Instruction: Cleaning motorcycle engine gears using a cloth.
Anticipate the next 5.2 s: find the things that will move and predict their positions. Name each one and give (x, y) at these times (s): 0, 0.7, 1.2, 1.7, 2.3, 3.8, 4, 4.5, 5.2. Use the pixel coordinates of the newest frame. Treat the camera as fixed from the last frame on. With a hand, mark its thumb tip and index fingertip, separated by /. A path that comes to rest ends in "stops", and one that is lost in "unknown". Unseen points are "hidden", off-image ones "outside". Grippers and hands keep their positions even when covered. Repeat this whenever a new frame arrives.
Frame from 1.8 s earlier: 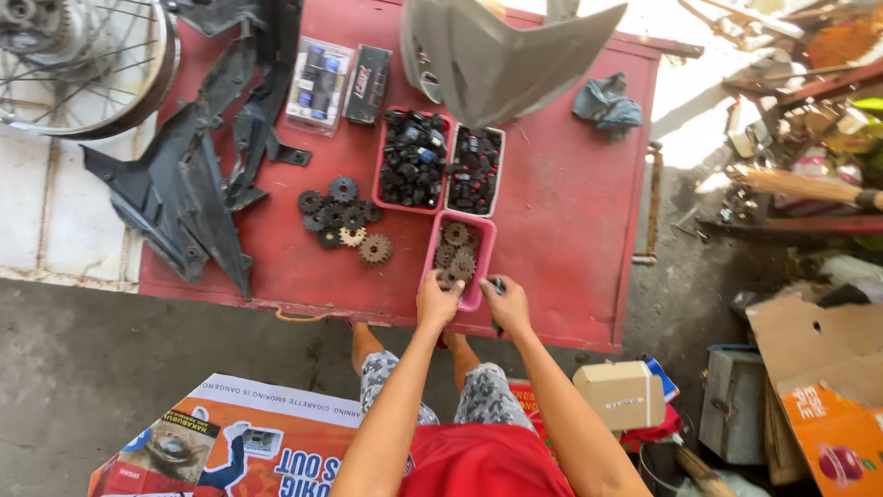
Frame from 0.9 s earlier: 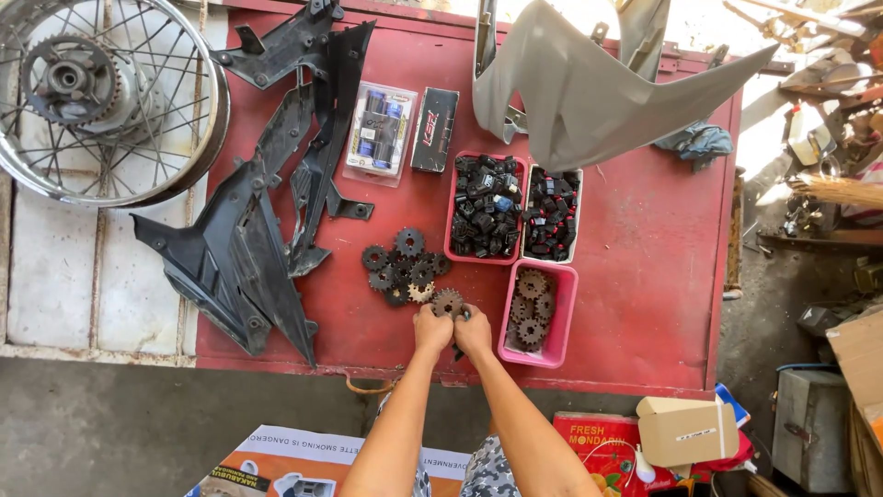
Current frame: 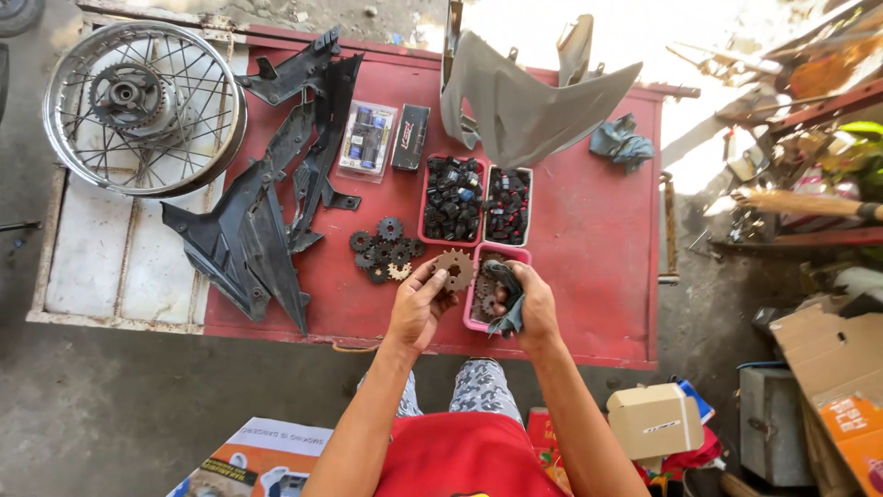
rusty brown sprocket: (454, 269) (577, 399) (655, 433) (710, 397) (688, 346) (669, 396) hidden hidden hidden
grey-green cleaning cloth: (505, 297) (636, 439) outside (783, 412) (764, 344) (731, 379) (769, 402) (743, 374) (813, 368)
left hand: (442, 275)/(442, 258) (571, 430)/(575, 341) (680, 480)/(667, 380) (737, 445)/(713, 347) (722, 398)/(665, 286) (676, 383)/(712, 341) (691, 395)/(718, 370) (690, 391)/(701, 340) (727, 423)/(747, 363)
right hand: (518, 265)/(507, 264) (626, 434)/(623, 409) (711, 453)/(725, 440) (788, 400)/(825, 365) (784, 347)/(797, 328) (712, 492)/(686, 408) (759, 471)/(758, 405) (740, 441)/(741, 374) (720, 443)/(775, 382)

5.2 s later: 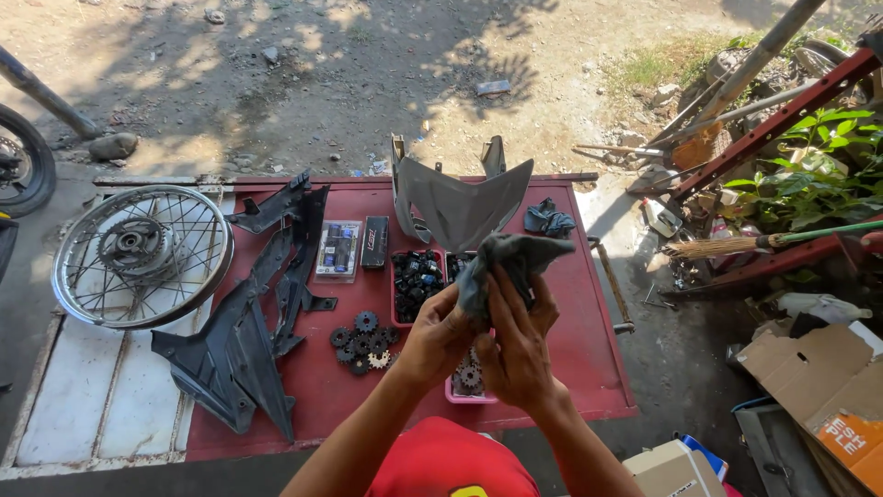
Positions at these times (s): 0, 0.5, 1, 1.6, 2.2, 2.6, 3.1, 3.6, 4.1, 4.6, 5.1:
grey-green cleaning cloth: (505, 271) (471, 289) (488, 289) (481, 303) (488, 303) (480, 301) (427, 291) (454, 299) (493, 308) (469, 295) (445, 303)
left hand: (468, 308)/(489, 284) (450, 316)/(467, 292) (459, 303)/(482, 284) (444, 321)/(466, 297) (467, 338)/(482, 317) (442, 332)/(462, 301) (408, 308)/(433, 293) (435, 329)/(454, 300) (461, 325)/(477, 296) (447, 324)/(469, 296) (421, 318)/(446, 294)
right hand: (479, 332)/(487, 281) (469, 357)/(470, 299) (491, 389)/(481, 317) (458, 382)/(467, 319) (488, 359)/(490, 294) (471, 370)/(468, 302) (418, 386)/(424, 314) (445, 366)/(450, 299) (503, 383)/(493, 319) (455, 364)/(454, 305) (447, 361)/(444, 306)

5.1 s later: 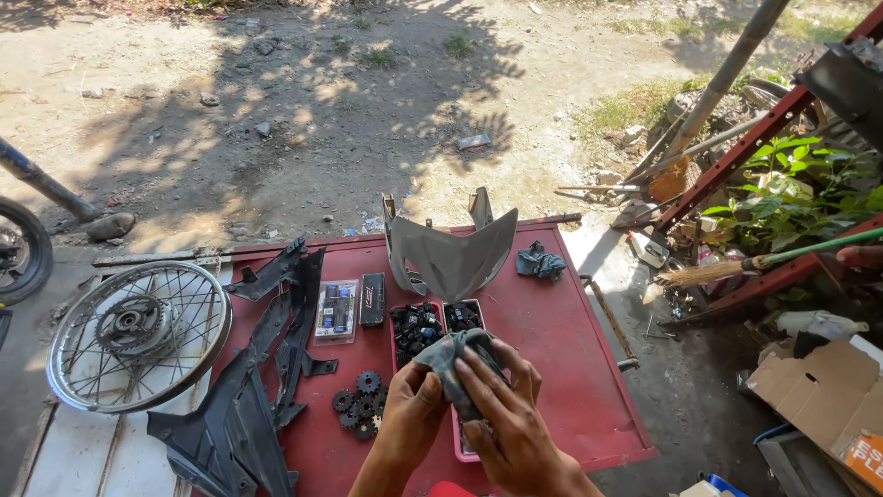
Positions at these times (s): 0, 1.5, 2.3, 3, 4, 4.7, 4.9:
grey-green cleaning cloth: (457, 362) (451, 369) (510, 360) (476, 350) (591, 366) (517, 346) (481, 333)
left hand: (434, 377)/(455, 348) (384, 372)/(444, 347) (458, 359)/(506, 338) (436, 343)/(482, 329) (570, 379)/(586, 350) (478, 357)/(507, 334) (462, 352)/(491, 324)
right hand: (465, 421)/(456, 365) (448, 430)/(441, 361) (505, 470)/(490, 388) (462, 439)/(465, 369) (604, 421)/(584, 365) (534, 427)/(512, 361) (493, 383)/(492, 322)

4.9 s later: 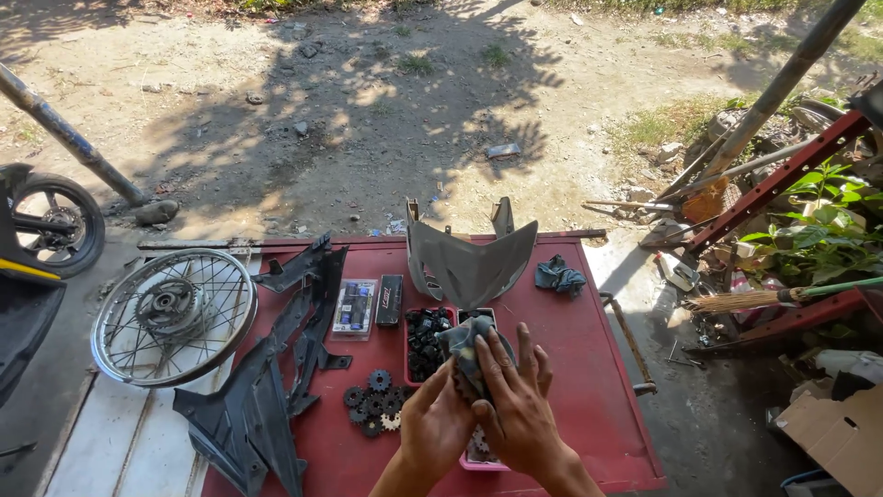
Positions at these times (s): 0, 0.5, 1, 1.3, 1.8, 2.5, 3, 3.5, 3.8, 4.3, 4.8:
rusty brown sprocket: hidden hidden hidden hidden (496, 416) (489, 403) (460, 373) (519, 374) (546, 379) (513, 364) (492, 355)
grey-green cleaning cloth: (468, 349) (375, 352) (382, 358) (401, 354) (492, 395) (533, 418) (486, 412) (558, 418) (583, 420) (536, 392) (512, 396)
left hand: (446, 367)/(480, 341) (357, 362)/(399, 342) (359, 371)/(397, 355) (381, 381)/(414, 355) (503, 424)/(504, 393) (494, 402)/(482, 371) (462, 380)/(462, 351) (528, 375)/(523, 352) (569, 390)/(545, 357) (532, 379)/(513, 341) (503, 377)/(497, 364)
right hand: (474, 401)/(481, 339) (362, 406)/(380, 349) (375, 412)/(395, 360) (397, 418)/(404, 363) (521, 398)/(514, 384) (521, 394)/(516, 374) (487, 396)/(479, 387) (544, 392)/(535, 377) (564, 403)/(558, 387) (529, 374)/(527, 370) (509, 370)/(511, 369)

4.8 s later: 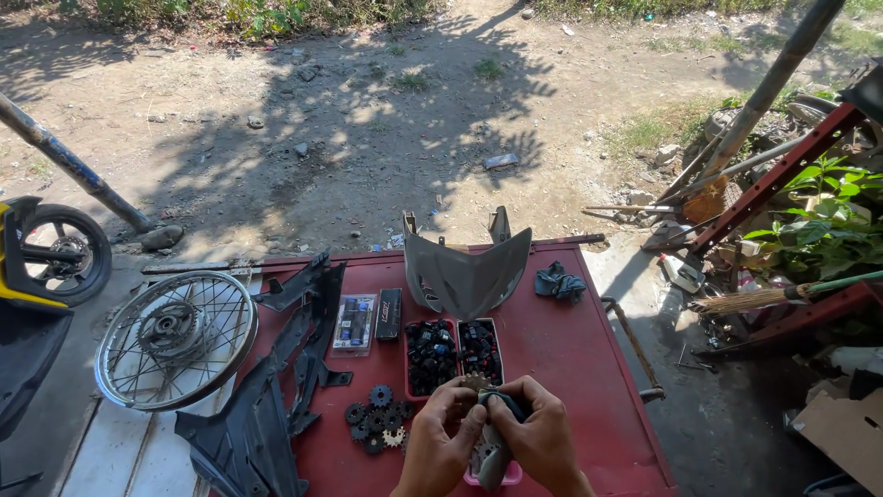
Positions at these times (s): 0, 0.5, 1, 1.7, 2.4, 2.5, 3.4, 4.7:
rusty brown sprocket: (473, 389) (493, 400) (483, 413) (478, 416) (488, 417) (491, 420) (481, 417) (483, 422)
grey-green cleaning cloth: (495, 431) (522, 436) (518, 443) (507, 449) (518, 447) (521, 451) (514, 448) (501, 447)
left hand: (483, 412)/(479, 398) (505, 427)/(506, 407) (481, 419)/(487, 395) (477, 432)/(474, 405) (479, 434)/(477, 406) (473, 456)/(482, 414) (476, 435)/(474, 408) (481, 425)/(482, 403)
right hand: (490, 403)/(493, 402) (509, 417)/(510, 409) (501, 430)/(500, 418) (503, 423)/(496, 403) (510, 430)/(497, 407) (517, 436)/(500, 412) (506, 423)/(492, 409) (510, 431)/(512, 425)

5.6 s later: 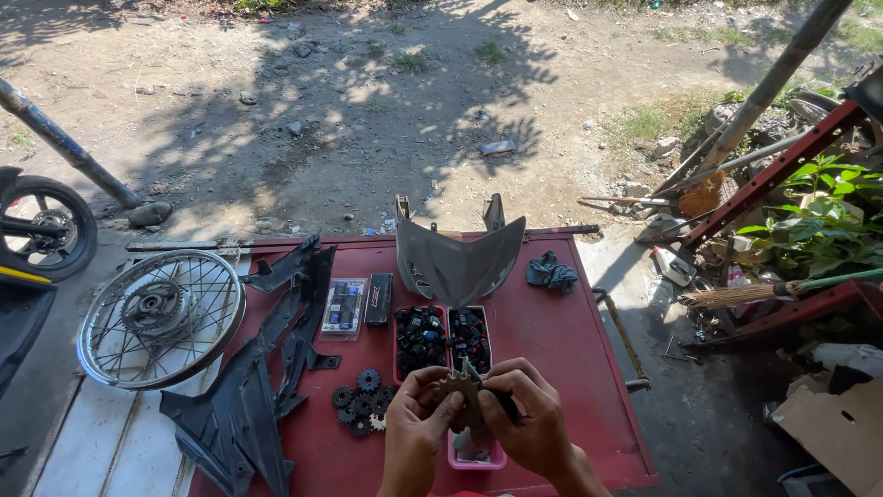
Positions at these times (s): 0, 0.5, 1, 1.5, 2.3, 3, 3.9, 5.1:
rusty brown sprocket: (459, 398) (444, 406) (463, 418) (468, 419) (461, 422) (461, 416) (464, 415) (473, 420)
grey-green cleaning cloth: (486, 410) (465, 425) (501, 441) (522, 420) (501, 412) (503, 408) (514, 411) (491, 403)
left hand: (460, 398)/(452, 374) (444, 408)/(443, 390) (462, 417)/(462, 398) (467, 417)/(462, 397) (460, 415)/(461, 399) (468, 412)/(471, 393) (467, 408)/(467, 390) (459, 400)/(461, 380)
right hand: (483, 397)/(486, 392) (474, 413)/(466, 397) (510, 402)/(514, 411) (512, 402)/(511, 375) (487, 413)/(481, 405) (487, 415)/(493, 400) (493, 402)/(499, 380) (491, 405)/(482, 396)

